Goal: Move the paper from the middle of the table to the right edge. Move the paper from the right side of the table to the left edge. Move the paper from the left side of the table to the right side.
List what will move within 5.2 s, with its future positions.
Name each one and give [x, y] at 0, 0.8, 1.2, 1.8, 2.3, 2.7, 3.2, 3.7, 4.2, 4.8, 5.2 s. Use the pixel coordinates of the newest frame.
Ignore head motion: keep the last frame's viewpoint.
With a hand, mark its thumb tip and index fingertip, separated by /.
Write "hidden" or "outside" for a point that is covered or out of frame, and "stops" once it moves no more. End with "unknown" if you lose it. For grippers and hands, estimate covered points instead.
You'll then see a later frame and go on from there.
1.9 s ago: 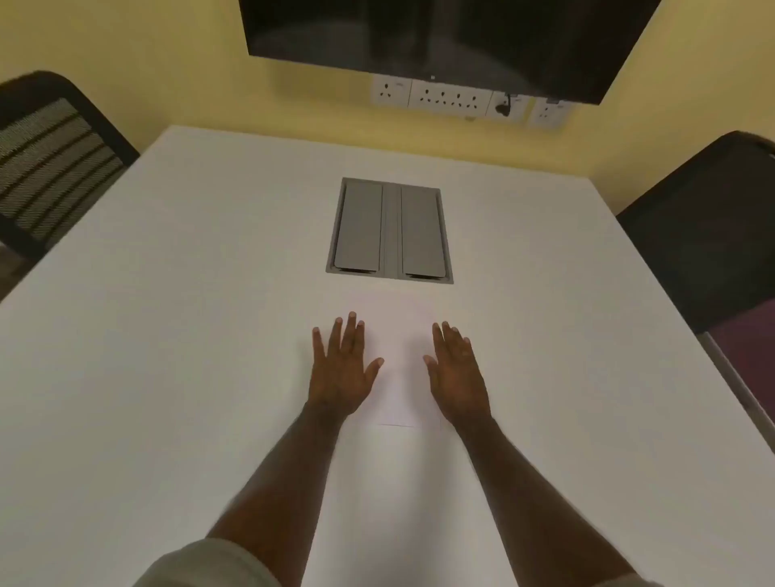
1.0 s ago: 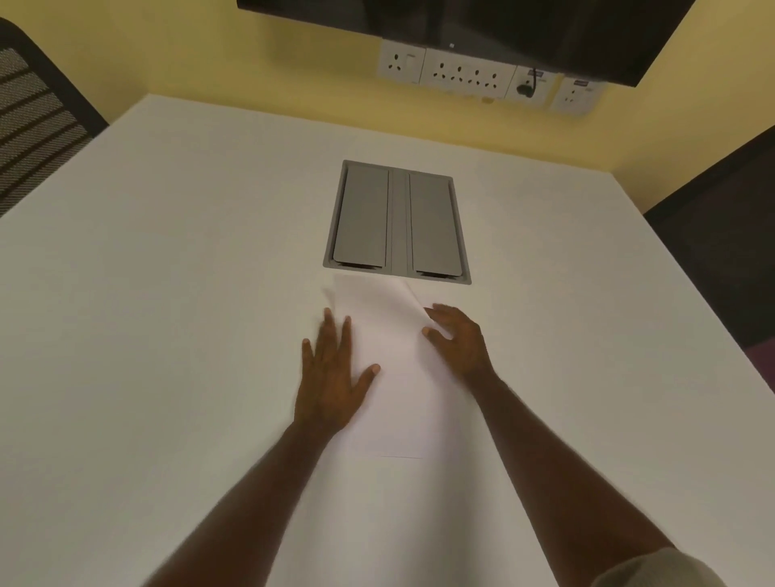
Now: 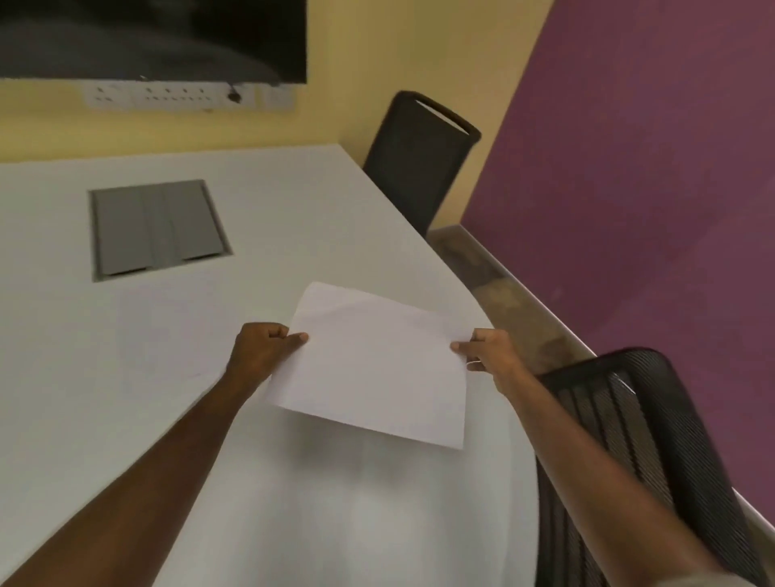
white paper sheet: [375, 363] [435, 432] [399, 423] hidden hidden hidden hidden hidden hidden hidden hidden
white paper sheet: [173, 329] [173, 329] [173, 329] [173, 329] [181, 327] [134, 322] outside outside outside stops
left hand: [307, 341]/[285, 355] [383, 411]/[368, 417] [341, 377]/[326, 384] [175, 326]/[152, 311] [166, 324]/[134, 308] [97, 350]/[40, 325] outside outside outside unknown
right hand: [452, 351]/[459, 352] [497, 413]/[504, 390] [442, 360]/[449, 342] [232, 301]/[224, 295] [193, 292]/[199, 277] [163, 286]/[176, 252] [68, 465]/[65, 448] outside outside outside unknown

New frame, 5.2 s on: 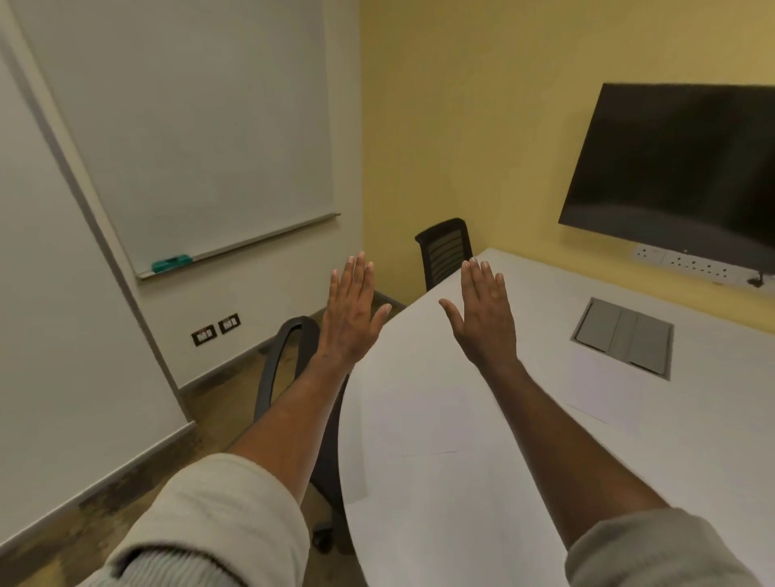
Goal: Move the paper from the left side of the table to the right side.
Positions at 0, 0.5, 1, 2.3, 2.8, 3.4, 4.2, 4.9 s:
left hand: [385, 304]/[366, 265] [305, 261]/[275, 216] [178, 212]/[153, 169] [254, 155]/[248, 136] [324, 150]/[329, 136] [435, 154]/[446, 140] [554, 239]/[583, 231] [594, 344]/[619, 353]
right hand: [446, 299]/[471, 265] [353, 273]/[380, 231] [221, 211]/[248, 176] [272, 154]/[288, 138] [337, 147]/[354, 134] [447, 153]/[468, 139] [560, 236]/[589, 239] [593, 351]/[615, 370]

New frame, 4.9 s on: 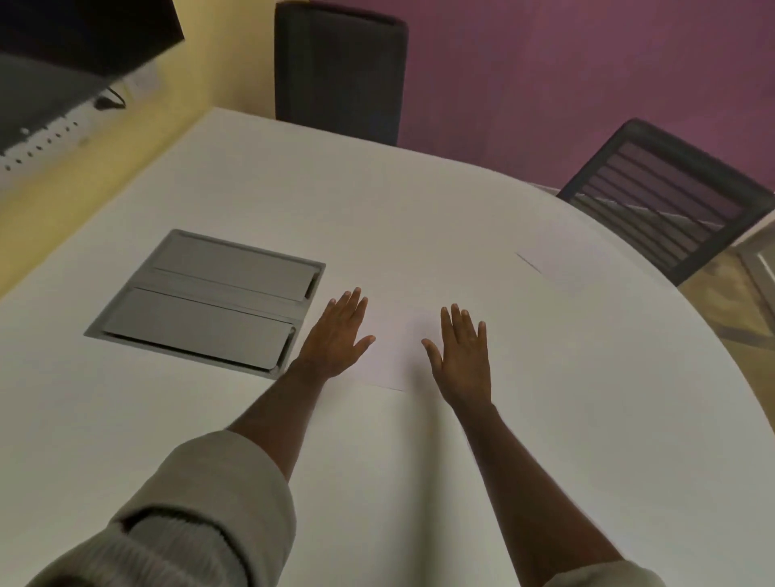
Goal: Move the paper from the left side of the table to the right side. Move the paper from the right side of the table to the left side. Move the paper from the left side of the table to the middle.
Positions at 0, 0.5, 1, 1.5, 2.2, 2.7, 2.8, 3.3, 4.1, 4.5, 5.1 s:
white paper sheet: [395, 349] [395, 349] [350, 337] [278, 393] [395, 348] [401, 332] [389, 327] [203, 408] outside outside outside
left hand: [372, 336]/[360, 305] [363, 343]/[354, 313] [324, 306]/[320, 311] [254, 350]/[223, 359] [388, 308]/[387, 301] [377, 334]/[371, 294] [372, 318]/[360, 271] [177, 379]/[162, 309] outside outside outside
right hand: [428, 339]/[446, 313] [422, 332]/[439, 313] [405, 315]/[421, 271] [373, 338]/[377, 338] [459, 368]/[461, 368] [462, 352]/[462, 351] [456, 344]/[455, 344] [342, 319]/[342, 321] [133, 498]/[147, 461] [83, 580]/[85, 519] outside/[24, 494]

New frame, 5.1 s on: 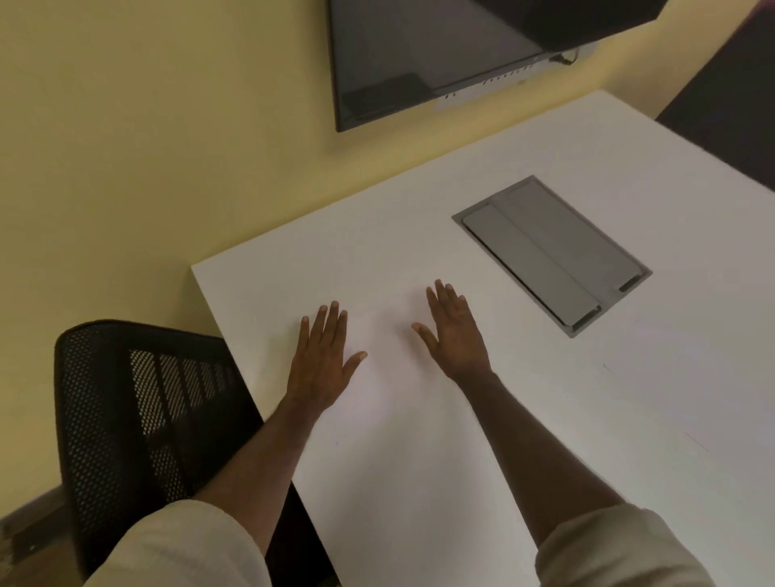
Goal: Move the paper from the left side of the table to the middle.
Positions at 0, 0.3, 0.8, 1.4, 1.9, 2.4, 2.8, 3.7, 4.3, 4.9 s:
left hand: [362, 350]/[341, 316] [436, 234]/[417, 179] outside unknown
right hand: [416, 321]/[432, 292] [500, 242]/[533, 199] outside unknown

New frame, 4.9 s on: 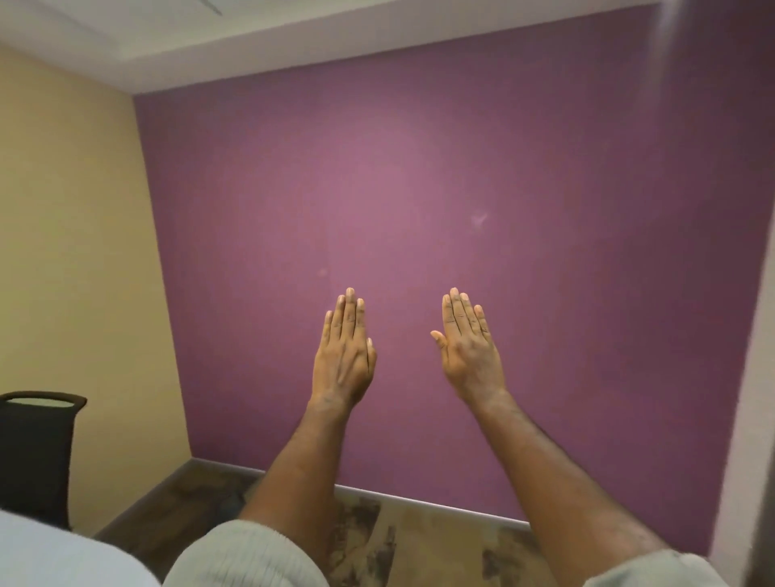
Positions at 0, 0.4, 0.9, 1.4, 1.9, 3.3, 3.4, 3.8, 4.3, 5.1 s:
left hand: [363, 338]/[353, 304] [315, 313]/[304, 287] [250, 287]/[238, 267] [202, 291]/[189, 275] [130, 304]/[112, 290] outside outside outside outside outside
right hand: [438, 331]/[450, 303] [383, 302]/[389, 283] [295, 280]/[299, 264] [238, 280]/[239, 264] [159, 294]/[155, 283] outside outside outside outside outside

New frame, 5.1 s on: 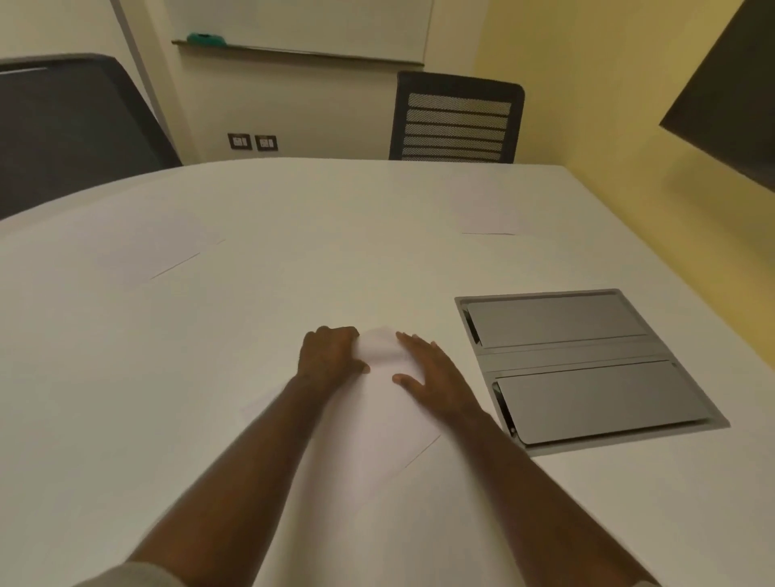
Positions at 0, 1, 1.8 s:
white paper sheet: [357, 411] outside outside
left hand: [368, 364]/[355, 340] outside/[620, 536] outside
right hand: [394, 374]/[401, 332] outside outside

